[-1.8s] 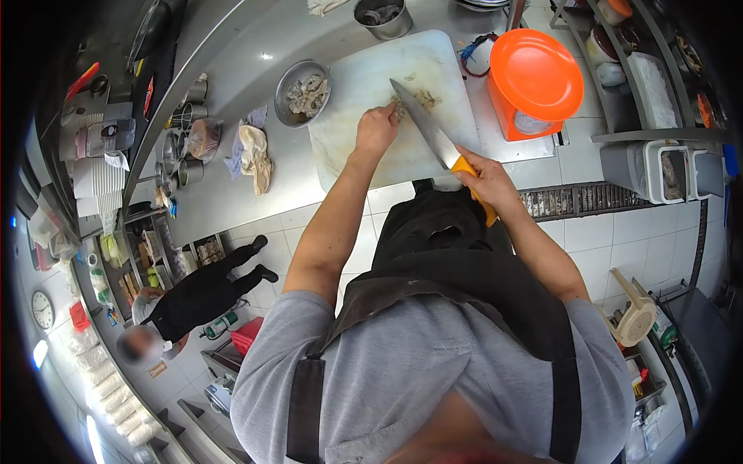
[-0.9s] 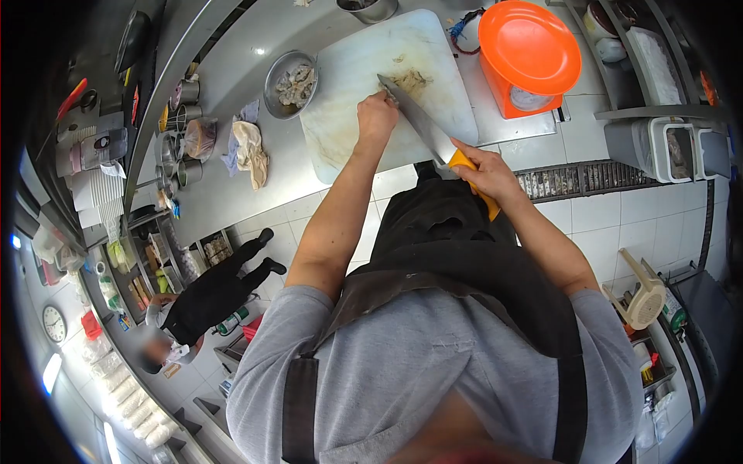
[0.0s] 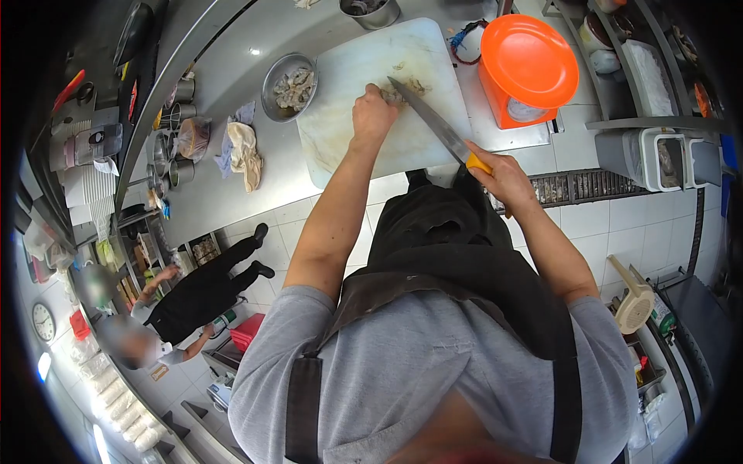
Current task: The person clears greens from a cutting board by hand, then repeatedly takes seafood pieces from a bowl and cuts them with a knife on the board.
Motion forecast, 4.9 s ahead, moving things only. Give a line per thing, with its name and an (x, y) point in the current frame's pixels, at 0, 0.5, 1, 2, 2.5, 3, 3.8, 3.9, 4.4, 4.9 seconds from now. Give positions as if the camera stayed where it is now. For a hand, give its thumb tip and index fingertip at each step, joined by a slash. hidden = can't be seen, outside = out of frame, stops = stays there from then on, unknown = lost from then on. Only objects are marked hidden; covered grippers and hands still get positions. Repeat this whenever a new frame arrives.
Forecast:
large knife with yellow handle: (448, 137) (448, 134) (444, 132) (446, 124) (433, 135) (439, 155) (440, 145) (444, 139) (452, 127) (444, 135)
raw shrimp piece: hidden hidden hidden (384, 99) (384, 102) (385, 103) (388, 102) (391, 103) (391, 100) (348, 49)
left hand: (388, 100)/(377, 92) (324, 24)/(323, 12) (285, 95)/(282, 92) (379, 102)/(386, 95) (381, 107)/(381, 101) (385, 107)/(384, 103) (385, 106)/(385, 104) (385, 106)/(386, 104) (390, 102)/(383, 105) (347, 48)/(338, 43)
right hand: (474, 172)/(467, 141) (474, 172)/(470, 141) (472, 173)/(469, 141) (470, 165)/(466, 135) (453, 167)/(451, 138) (459, 186)/(454, 157) (465, 178)/(460, 149) (468, 176)/(463, 147) (479, 167)/(473, 135) (472, 171)/(468, 142)

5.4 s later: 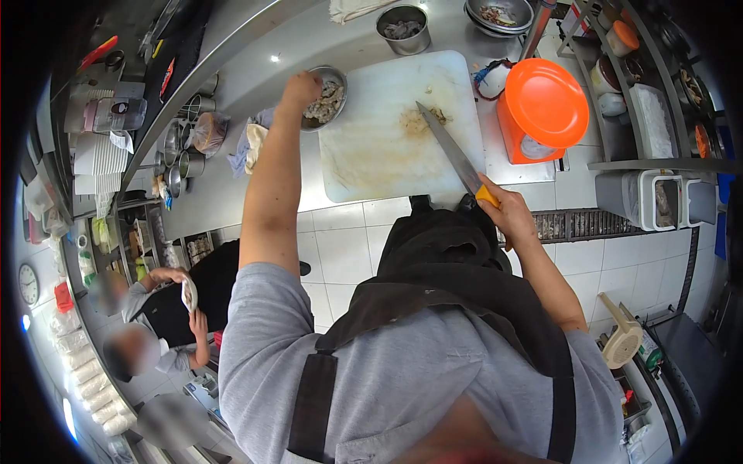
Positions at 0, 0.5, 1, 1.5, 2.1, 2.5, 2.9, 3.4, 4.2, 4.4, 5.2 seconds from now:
large knife with yellow handle: (460, 161) (458, 160) (453, 164) (448, 166) (448, 170) (454, 168) (461, 159) (462, 160) (453, 163) (467, 146) (464, 158)
raw shrimp piece: hidden hidden (401, 121) (407, 123) (408, 127) (410, 126) (415, 121) (381, 83) hidden hidden hidden
left hand: (318, 84)/(320, 78) (325, 104)/(324, 98) (400, 126)/(400, 115) (406, 126)/(407, 121) (408, 126)/(408, 123) (407, 126)/(407, 124) (412, 124)/(404, 116) (380, 89)/(375, 76) (318, 103)/(311, 101) (318, 100)/(309, 100) (397, 128)/(407, 120)
right hand: (481, 203)/(482, 174) (481, 203)/(482, 173) (468, 196)/(470, 169) (462, 197)/(462, 170) (463, 200)/(463, 173) (473, 201)/(473, 172) (482, 197)/(481, 170) (483, 197)/(482, 169) (479, 196)/(475, 168) (488, 188)/(488, 160) (483, 194)/(484, 167)

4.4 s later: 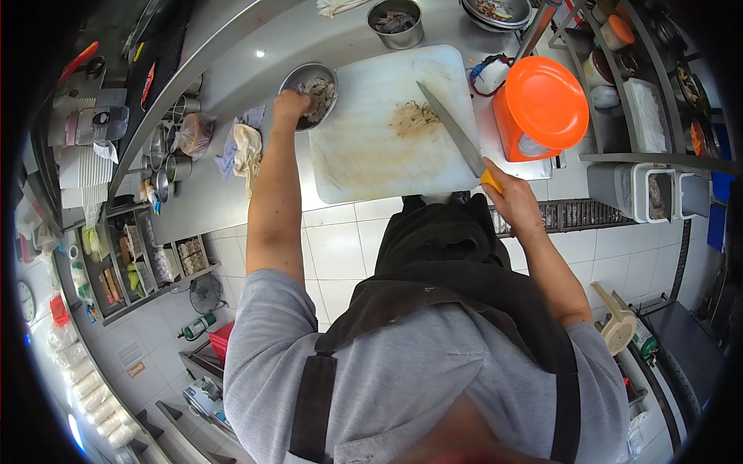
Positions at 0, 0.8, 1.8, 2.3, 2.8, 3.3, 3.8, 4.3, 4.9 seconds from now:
large knife with yellow handle: (464, 146) (462, 158) (448, 170) (443, 168) (451, 167) (459, 161) stops
left hand: (307, 98)/(298, 98) (391, 126)/(400, 117) (397, 125)/(398, 118) (402, 124)/(400, 121) (400, 124)/(399, 126) (400, 122)/(398, 124) (395, 110)/(383, 97) (303, 38)/(299, 25) (308, 88)/(305, 84)
right hand: (486, 189)/(486, 160) (481, 195)/(481, 167) (465, 200)/(463, 171) (460, 199)/(458, 171) (473, 202)/(471, 172) (481, 198)/(478, 169) stops

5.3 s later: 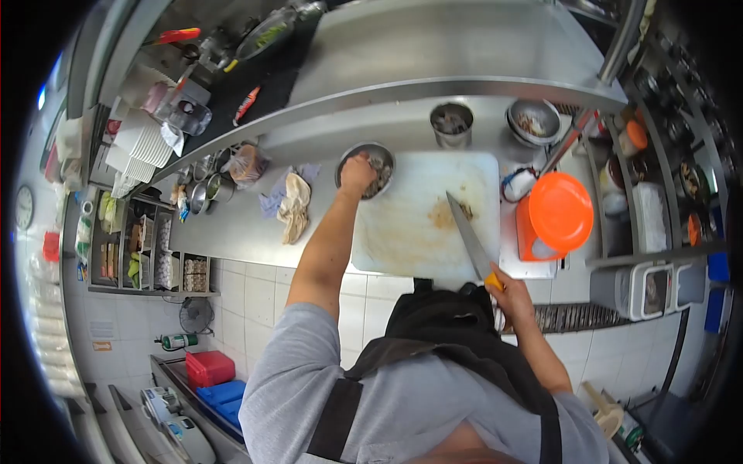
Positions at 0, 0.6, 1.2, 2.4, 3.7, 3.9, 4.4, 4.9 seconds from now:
raw shrimp piece: hidden hidden (438, 218) (441, 216) (441, 210) (432, 173) hidden hidden
left hand: (369, 165)/(366, 158) (430, 200)/(430, 195) (435, 220)/(434, 214) (440, 217)/(439, 214) (438, 212)/(434, 197) (431, 174)/(427, 163) (366, 145)/(367, 139) (381, 175)/(385, 167)

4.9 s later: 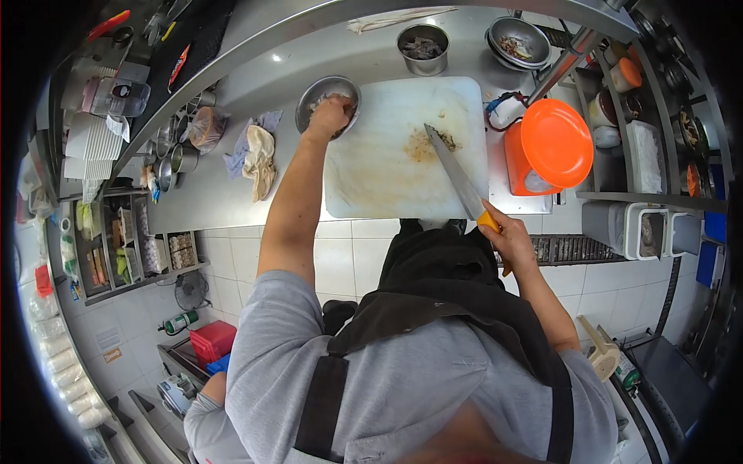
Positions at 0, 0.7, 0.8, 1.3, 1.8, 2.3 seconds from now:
large knife with yellow handle: (466, 191) (467, 195) (466, 196) (462, 192) (463, 206) (459, 204)
left hand: (348, 111)/(351, 102) (412, 150)/(412, 138) (412, 151)/(413, 139) (419, 152)/(417, 146) stops
right hand: (482, 230)/(485, 200) (481, 232)/(484, 203) (480, 234)/(483, 206) (472, 220)/(473, 194) (475, 236)/(476, 208) (471, 233)/(471, 205)

